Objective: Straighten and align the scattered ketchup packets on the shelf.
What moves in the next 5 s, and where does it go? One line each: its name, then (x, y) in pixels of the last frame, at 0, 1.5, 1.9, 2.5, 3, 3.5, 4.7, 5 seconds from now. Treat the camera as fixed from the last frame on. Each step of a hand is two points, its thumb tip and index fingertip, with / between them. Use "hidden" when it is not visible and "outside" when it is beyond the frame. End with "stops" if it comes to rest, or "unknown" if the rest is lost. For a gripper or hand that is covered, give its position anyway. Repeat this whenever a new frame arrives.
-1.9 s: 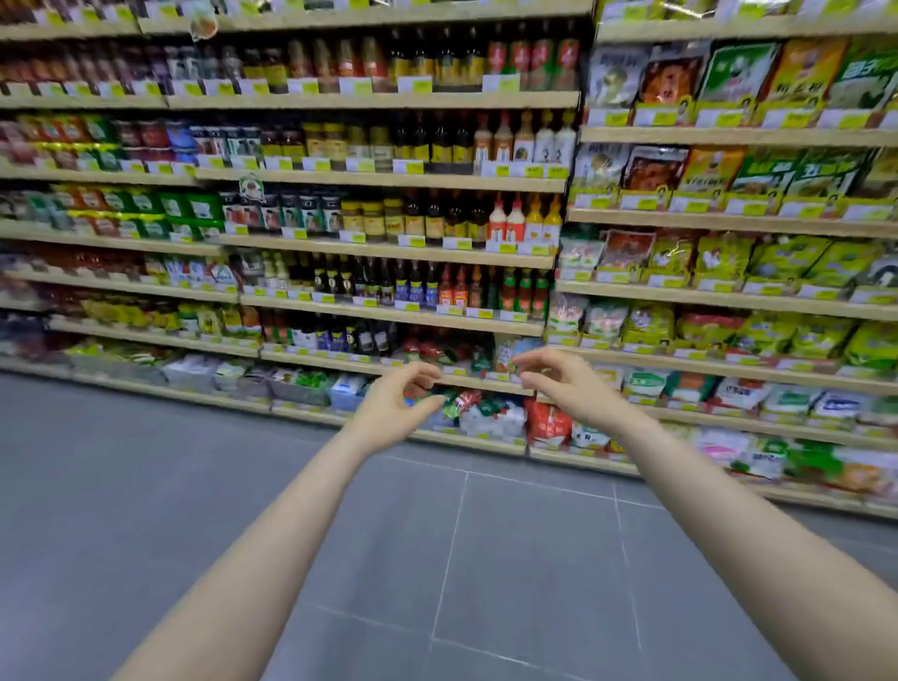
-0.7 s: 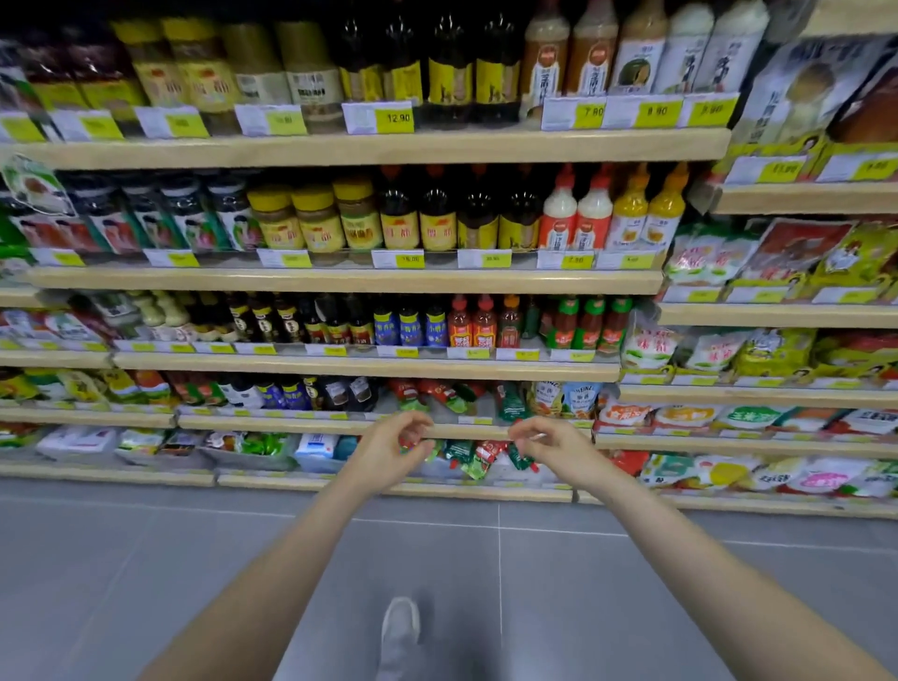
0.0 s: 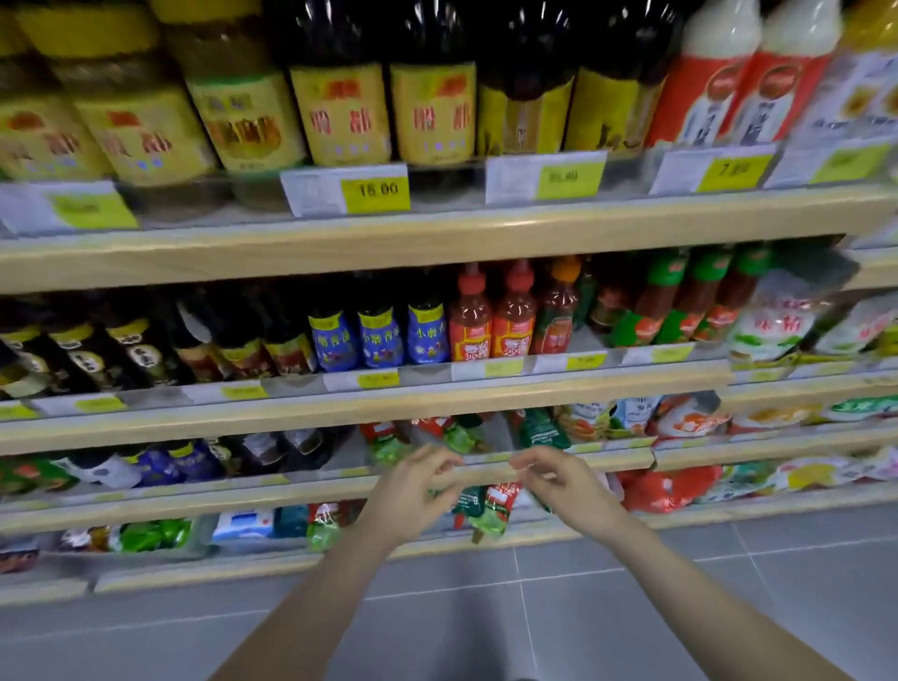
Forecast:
dark green ketchup pouch: (539, 428) (539, 428) (520, 422) (520, 427) (525, 426) (522, 424) (503, 414) (501, 416)
dark green ketchup pouch: (469, 427) (455, 419) (446, 435) stops
left hand: (461, 478)/(461, 459) (433, 461)/(428, 442) (486, 456)/(487, 436) (524, 453)/(529, 425) (524, 426)/(524, 414) (517, 432)/(509, 413) (449, 457)/(441, 430) (434, 464)/(426, 439)
right hand: (520, 469)/(507, 462) (456, 435)/(448, 415) (525, 464)/(516, 436) (547, 453)/(541, 439) (544, 406)/(539, 409) (527, 414)/(539, 398) (486, 420)/(510, 401) (442, 429)/(461, 413)

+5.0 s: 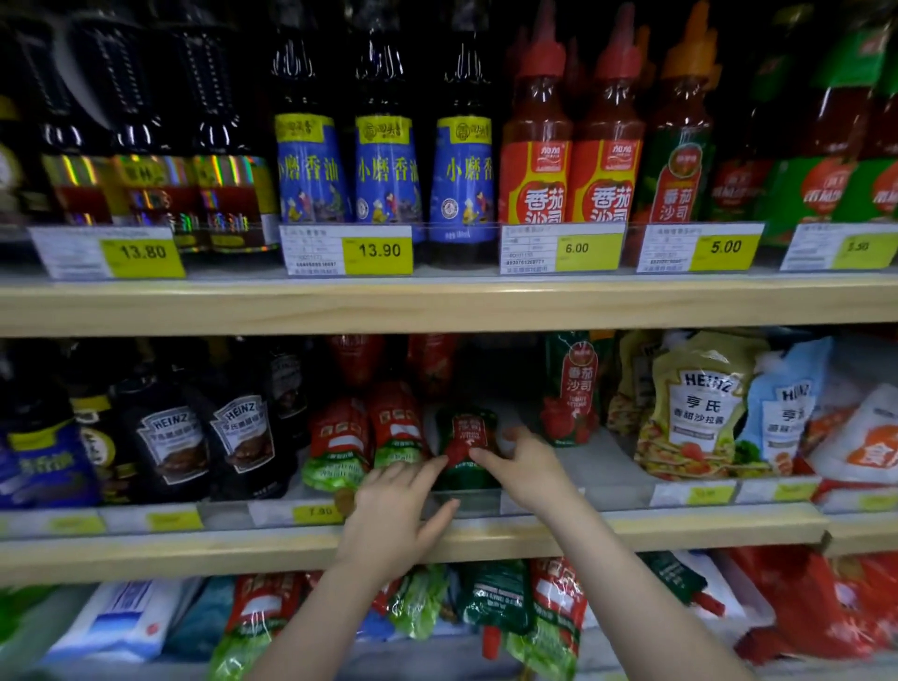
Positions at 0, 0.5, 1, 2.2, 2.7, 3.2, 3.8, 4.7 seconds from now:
dark green ketchup pouch: (467, 447) (471, 444) (500, 417) (525, 425) (513, 405) (507, 387) stops
left hand: (455, 499)/(443, 462) (457, 479)/(450, 458) (495, 458)/(466, 426) (453, 513)/(430, 484) (449, 514)/(426, 492) (452, 515)/(430, 487) (511, 451)/(494, 404) (463, 479)/(455, 441)
right hand: (469, 443)/(498, 431) (469, 447)/(499, 440) (509, 440)/(526, 418) (507, 444)/(522, 402) (502, 441)/(536, 407) (501, 414)/(525, 394) (565, 415)/(606, 394) (549, 434)/(581, 400)

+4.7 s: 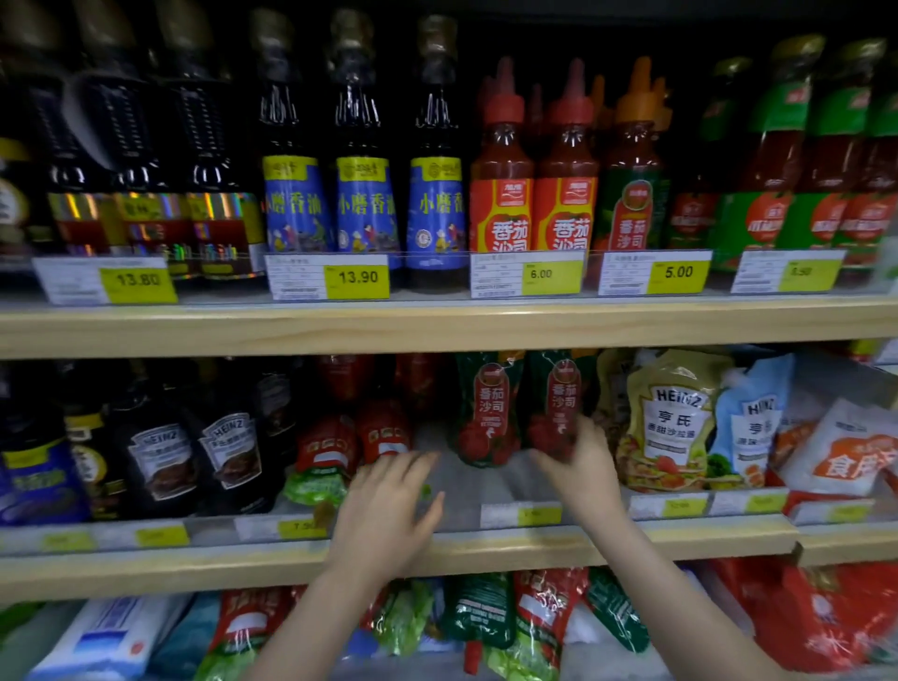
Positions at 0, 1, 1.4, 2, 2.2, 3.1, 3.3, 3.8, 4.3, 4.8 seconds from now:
red ketchup pouch with green top: (384, 433) (368, 437) (386, 465) (404, 456) (388, 441) (409, 406) stops
red ketchup pouch with green top: (323, 462) (323, 462) (323, 462) (323, 462) (323, 462) (322, 463) (323, 464) (328, 451) (342, 426) (347, 409)
left hand: (442, 493)/(436, 456) (331, 524)/(327, 483) (424, 519)/(422, 466) (385, 452)/(374, 433) (337, 497)/(330, 472) (341, 511)/(329, 476) (339, 509)/(334, 483) (327, 405)/(290, 421) (356, 436)/(309, 406) (367, 443)/(312, 418)
right hand: (527, 449)/(559, 415) (415, 472)/(420, 470) (450, 505)/(456, 504) (422, 426)/(427, 414) (407, 404)/(409, 397) (403, 433)/(430, 407) (418, 454)/(449, 415) (462, 484)/(467, 475) (462, 485)/(465, 482) (502, 485)/(511, 510)

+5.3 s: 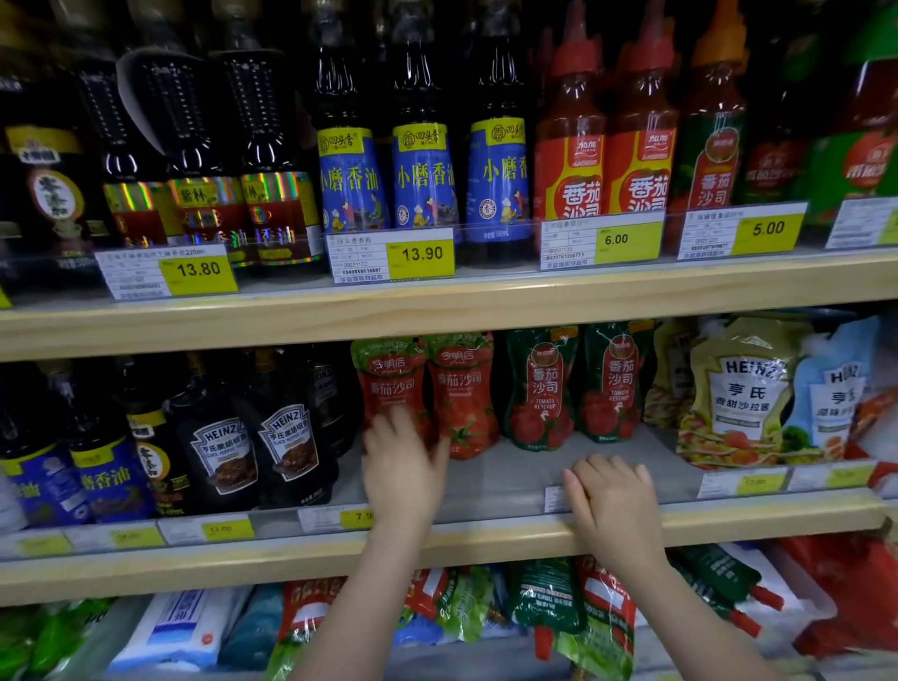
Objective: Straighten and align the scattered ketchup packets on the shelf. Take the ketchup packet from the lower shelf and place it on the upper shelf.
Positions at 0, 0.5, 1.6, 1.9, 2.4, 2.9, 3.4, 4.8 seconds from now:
dark green ketchup pouch: (723, 571) (723, 571) (723, 571) (723, 571) (723, 571) (723, 571) (779, 584) (813, 590)
left hand: (444, 440)/(404, 417) (484, 444)/(480, 428) (601, 498)/(575, 482) (599, 498)/(572, 483) (664, 563)/(644, 505) outside/(637, 637) (667, 670)/(650, 589) (784, 652)/(764, 593)
right hand: (571, 465)/(578, 490) (570, 467)/(577, 493) (673, 481)/(680, 485) (677, 485)/(674, 479) (739, 526)/(723, 493) (764, 599)/(790, 593) (796, 608)/(816, 618) (802, 547)/(794, 538)

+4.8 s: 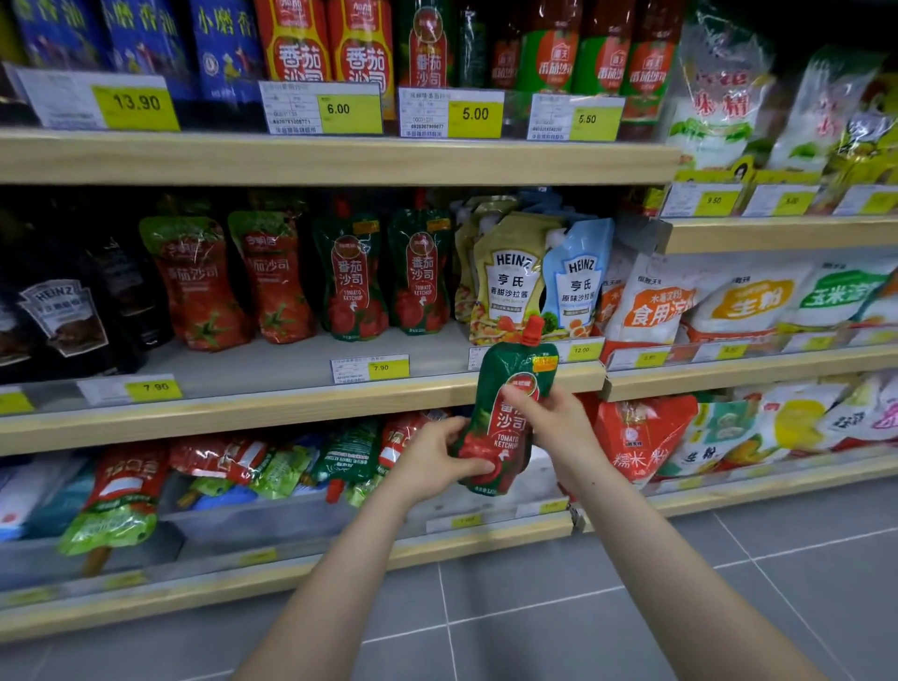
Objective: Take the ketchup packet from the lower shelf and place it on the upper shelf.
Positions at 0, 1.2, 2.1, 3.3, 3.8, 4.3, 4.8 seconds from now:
dark green ketchup pouch: (507, 416) (427, 276) (425, 276) (429, 265) stops
left hand: (494, 467)/(490, 429) (348, 381)/(315, 369) (347, 379)/(315, 366) (470, 464)/(464, 414) (440, 511)/(471, 462) (454, 513)/(478, 467) (427, 466)/(419, 440)
right hand: (502, 385)/(503, 382) (410, 285)/(436, 267) (419, 304)/(451, 285) (523, 362)/(517, 339) (530, 365)/(518, 337) (524, 381)/(516, 341) (467, 459)/(478, 466)

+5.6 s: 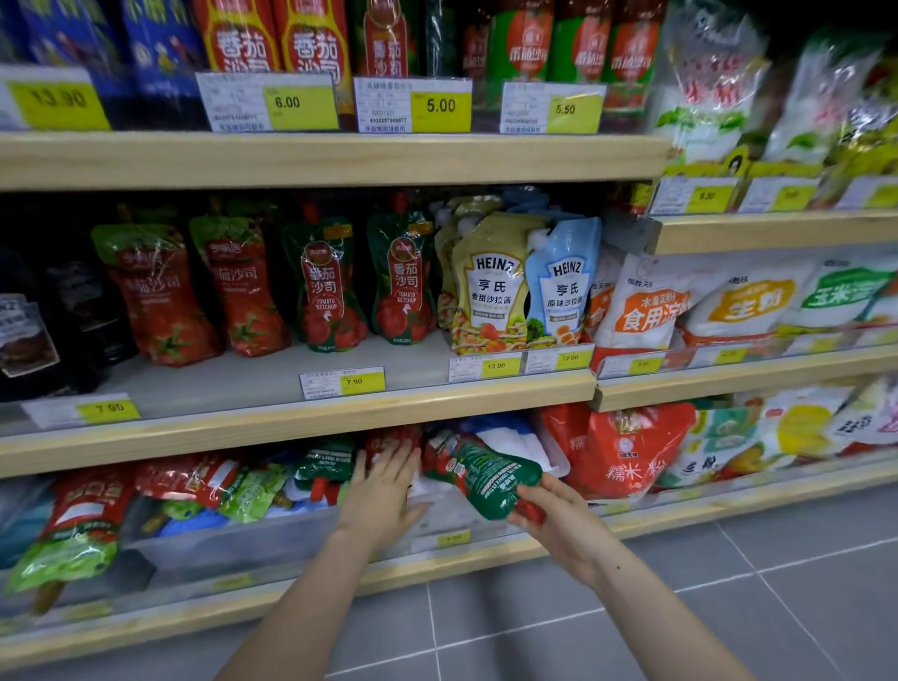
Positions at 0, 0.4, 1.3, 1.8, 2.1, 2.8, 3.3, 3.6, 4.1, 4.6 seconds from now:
dark green ketchup pouch: (481, 473) (452, 451) (425, 417) (350, 294) (340, 292) (348, 309) (352, 308) (348, 309) (329, 298) (329, 288)
left hand: (426, 493)/(418, 436) (447, 455)/(450, 444) (439, 450)/(400, 410) (370, 316)/(327, 280) (365, 310)/(327, 281) (370, 340)/(333, 296) (371, 342)/(335, 300) (372, 336)/(321, 309) (347, 326)/(303, 301) (344, 316)/(295, 285)
right hand: (512, 484)/(500, 474) (506, 401)/(498, 401) (412, 348)/(410, 350) (443, 351)/(443, 341) (441, 368)/(441, 352) (332, 262)/(351, 250) (354, 258)/(363, 264) (454, 354)/(455, 342) (457, 361)/(454, 354) (455, 365)/(454, 354)

